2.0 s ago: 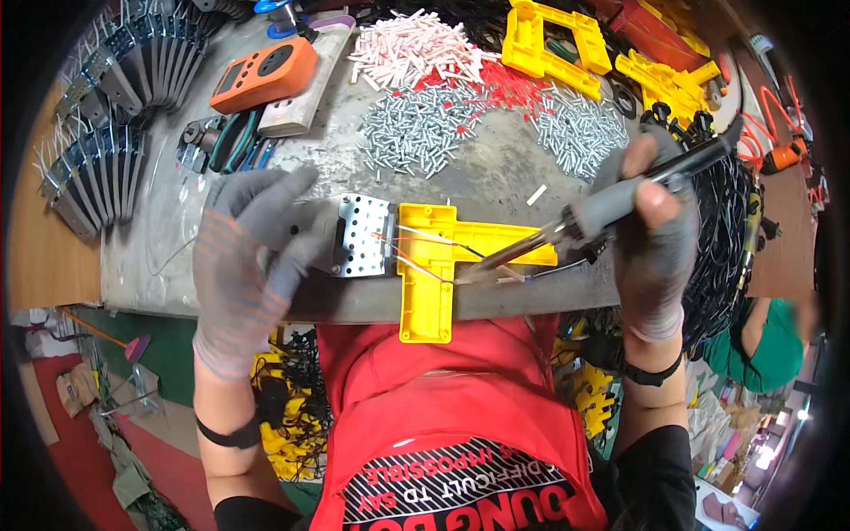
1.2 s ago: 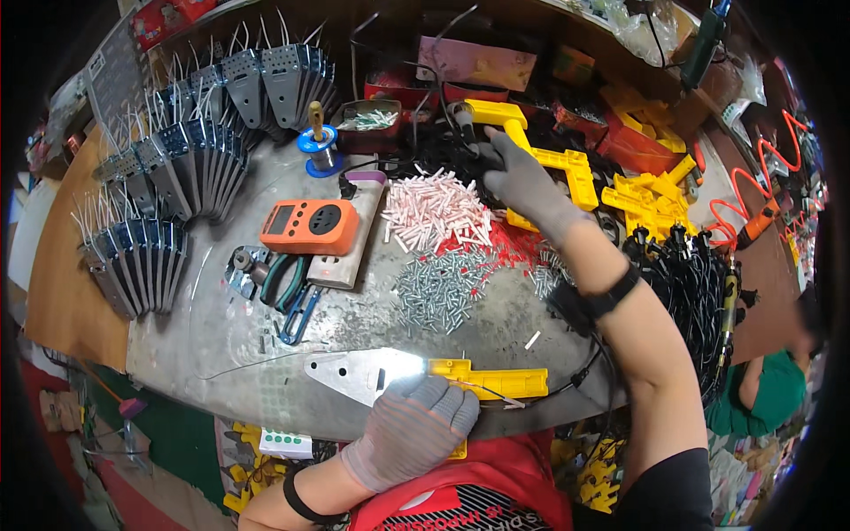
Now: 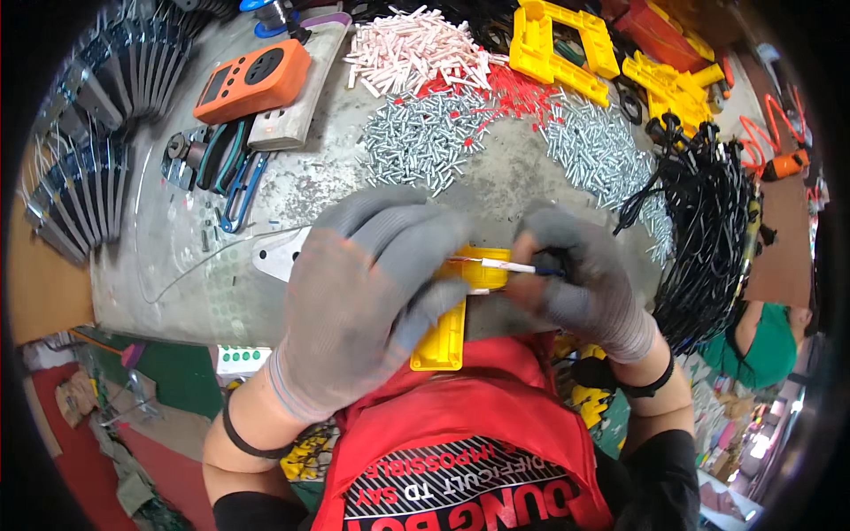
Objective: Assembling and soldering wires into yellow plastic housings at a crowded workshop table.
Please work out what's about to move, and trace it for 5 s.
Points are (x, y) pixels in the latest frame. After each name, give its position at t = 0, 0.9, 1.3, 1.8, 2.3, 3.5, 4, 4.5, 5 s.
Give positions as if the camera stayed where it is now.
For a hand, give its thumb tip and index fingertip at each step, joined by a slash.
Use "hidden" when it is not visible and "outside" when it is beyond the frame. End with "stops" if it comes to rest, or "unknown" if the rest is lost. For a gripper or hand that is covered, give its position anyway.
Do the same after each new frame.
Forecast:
yellow housing with metal heating plate: (452, 276) (462, 330) (475, 292) (450, 285) (451, 282) (448, 344) (443, 282) stops
green-handled screwdriver: (563, 49) (563, 49) (563, 49) (576, 90) (593, 178) hidden hidden hidden (627, 110)
black power cord: (555, 269) (596, 256) (603, 269) stops
left hand: (453, 283)/(453, 243) (423, 321)/(431, 306) (431, 313)/(435, 301) (432, 292)/(430, 298) (433, 307)/(431, 300) (437, 316)/(453, 274) (429, 300)/(430, 237) (542, 327)/(542, 194) (464, 388)/(478, 316)
right hand: (501, 290)/(521, 283) (481, 314)/(483, 298) (542, 263)/(516, 245) outside (616, 199)/(578, 166) (480, 258)/(469, 205) (442, 350)/(400, 310) (655, 58)/(633, 32) (489, 297)/(469, 269)

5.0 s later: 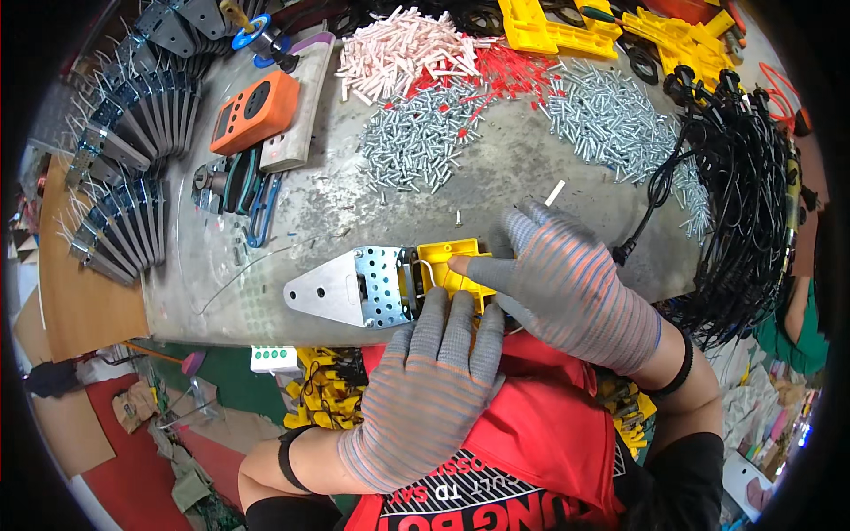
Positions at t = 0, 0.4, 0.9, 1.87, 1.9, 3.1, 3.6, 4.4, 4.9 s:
yellow housing with metal heating plate: (441, 272) (438, 274) (433, 264) (432, 271) (431, 272) (436, 273) (434, 274) (438, 280) (422, 274)
yellow plastic housing cover: (542, 32) (542, 32) (542, 32) outside outside (471, 274) (469, 268) (476, 276) (453, 279)
black power cord: (624, 250) (617, 261) (591, 249) (639, 226) stops
left hand: (483, 383)/(489, 309) (484, 379)/(481, 312) (451, 313)/(465, 258) (468, 334)/(488, 274) (467, 333)/(487, 274) (484, 376)/(500, 324) (473, 364)/(484, 329) (479, 376)/(497, 335) (346, 198)/(356, 184)
right hand: (500, 289)/(478, 261) (636, 286)/(624, 250) (594, 278)/(596, 243) (597, 28)/(590, 1) (614, 18)/outside (522, 305)/(499, 255) (466, 227)/(464, 209) (455, 194)/(449, 168) (460, 117)/(454, 105)

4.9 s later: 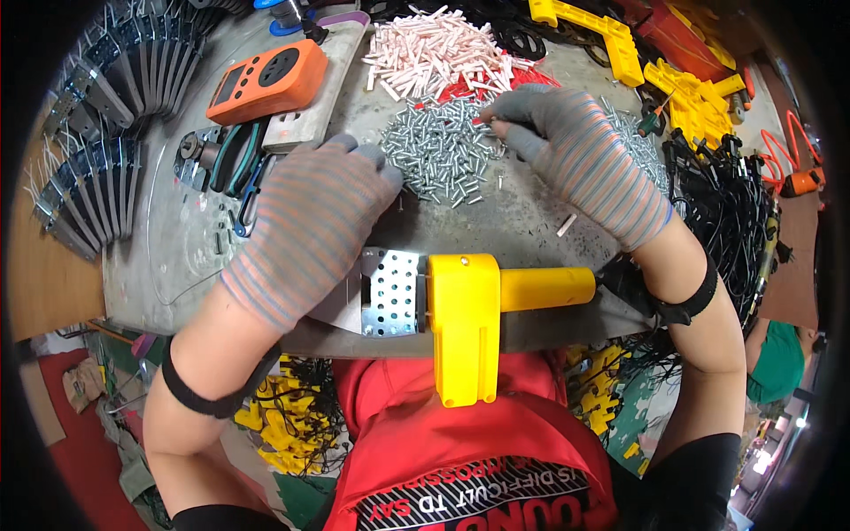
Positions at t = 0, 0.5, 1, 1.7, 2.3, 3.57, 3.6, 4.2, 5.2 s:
yellow housing with metal heating plate: (438, 292) (438, 292) (438, 287) (439, 285) (428, 285) (429, 286) (429, 287) (428, 287) (416, 289)
yellow plastic housing cover: (470, 299) (470, 299) (469, 292) (470, 283) (465, 286) (466, 288) (465, 288) (543, 286) (542, 293)
thin red plastic tie: hidden hidden (515, 332) (655, 196) (549, 184) hidden hidden (511, 170) (511, 170)
left hand: (357, 196)/(370, 183) (415, 387)/(430, 379) (428, 420)/(425, 410) (444, 381)/(488, 351) (456, 393)/(487, 355) (464, 389)/(496, 349) (464, 389)/(496, 349) (515, 322)/(539, 264) (548, 313)/(551, 266)
right hand: (495, 134)/(488, 120) (557, 299)/(549, 286) (499, 408)/(495, 392) (653, 244)/(656, 223) (542, 197)/(523, 176) (499, 207)/(496, 183) (495, 207)/(492, 184) (590, 275)/(599, 257) (575, 284)/(582, 265)

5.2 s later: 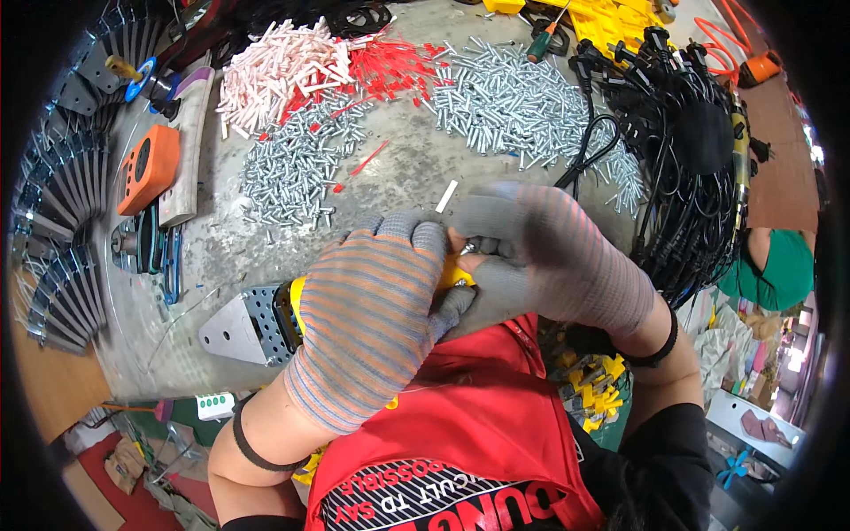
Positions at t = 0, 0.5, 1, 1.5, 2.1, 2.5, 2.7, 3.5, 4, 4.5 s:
yellow housing with metal heating plate: (308, 311) (307, 304) (309, 300) (312, 304) (326, 299) (332, 296) (328, 300) (359, 276) (359, 282) (310, 249)
yellow plastic housing cover: (449, 276) (456, 266) (443, 267) (457, 265) (334, 287) (337, 284) (332, 285) (382, 267) (380, 273) (330, 240)
gold pneumatic screwdriver: (740, 149) (740, 149) (730, 140) (750, 205) (637, 290) (647, 365) (636, 353) (128, 316) (146, 330) outside
left hand: (454, 300)/(434, 250) (444, 302)/(431, 259) (438, 301)/(431, 261) (451, 291)/(444, 251) (456, 281)/(446, 247) (457, 287)/(445, 253) (452, 289)/(440, 259) (403, 378)/(418, 341) (408, 386)/(410, 357) (373, 342)/(374, 287)
right hand: (469, 263)/(469, 240) (566, 245)/(545, 219) (721, 158)/(735, 150) (796, 186)/(768, 121) (699, 348)/(587, 159) (711, 473)/(656, 228) (701, 480)/(669, 272) (144, 403)/(202, 183) (116, 421)/(163, 210) unknown

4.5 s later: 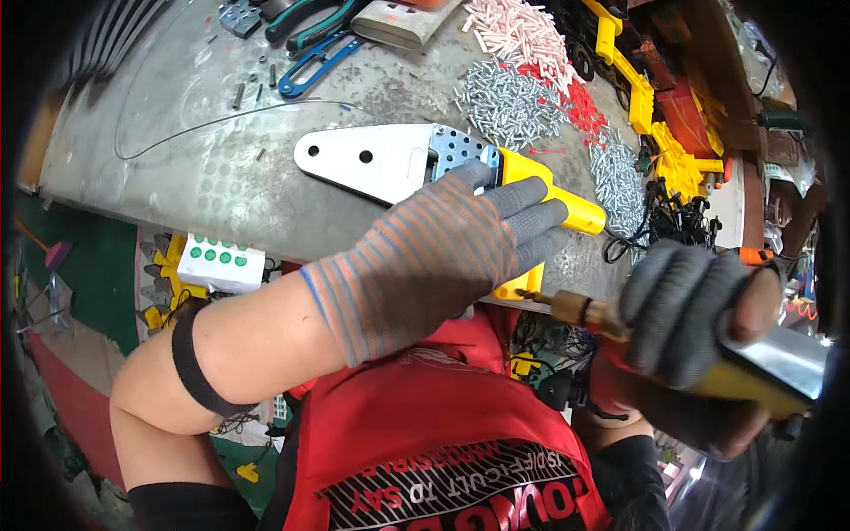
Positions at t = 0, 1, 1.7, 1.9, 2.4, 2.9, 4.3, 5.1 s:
yellow housing with metal heating plate: (502, 173) (506, 178) (496, 185) (489, 178) (618, 124) hidden (520, 255) (535, 256)
yellow plastic housing cover: (534, 181) (536, 184) (529, 190) (530, 183) (608, 153) hidden (513, 219) (532, 211)
gold pneumatic screwdriver: (704, 352) (687, 362) (696, 367) (733, 327) (707, 284) (711, 294) stops
black power cord: (622, 244) (622, 244) (622, 244) (622, 244) (610, 333) (426, 414) hidden hidden
left hand: (492, 280)/(550, 236) (499, 291)/(540, 244) (512, 295)/(532, 264) (521, 299)/(559, 235) (643, 128)/(637, 47) unknown
right hand: (746, 463)/(746, 328) (706, 453)/(710, 342) (730, 434)/(745, 327) (774, 327)/(765, 289) (704, 290)/(715, 291) (454, 373)/(439, 354) (545, 273)/(558, 257) (627, 254)/(635, 240)

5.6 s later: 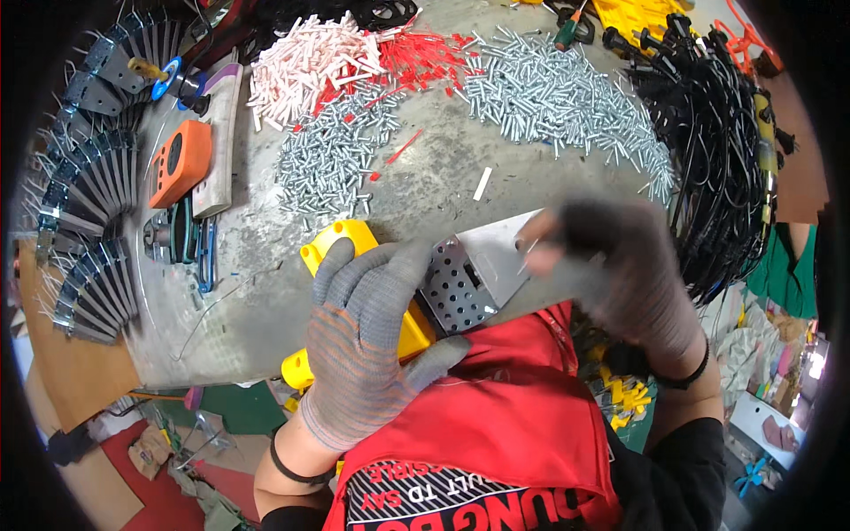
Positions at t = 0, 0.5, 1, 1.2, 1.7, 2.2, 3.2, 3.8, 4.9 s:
yellow plastic housing cover: (361, 272) (356, 265) (358, 255) (355, 258) (353, 256) (355, 257) (357, 253) (363, 250) (361, 261)
gold pneumatic screwdriver: (766, 146) (766, 146) (766, 146) (766, 146) (787, 136) (612, 212) (579, 218) (602, 224) (590, 248)
left hand: (463, 351)/(422, 242) (466, 351)/(426, 242) (462, 344)/(450, 257) (439, 320)/(414, 263) (435, 328)/(428, 273) (436, 317)/(426, 258) (454, 318)/(420, 253) (448, 317)/(416, 262) (477, 355)/(429, 255)
right hand: (547, 241)/(541, 222) (463, 333)/(465, 314) (466, 362)/(451, 332) (636, 244)/(628, 213) (778, 144)/(780, 140) (646, 171)/(603, 147) (617, 177)/(578, 162) (643, 187)/(596, 165) (636, 209)/(589, 191)

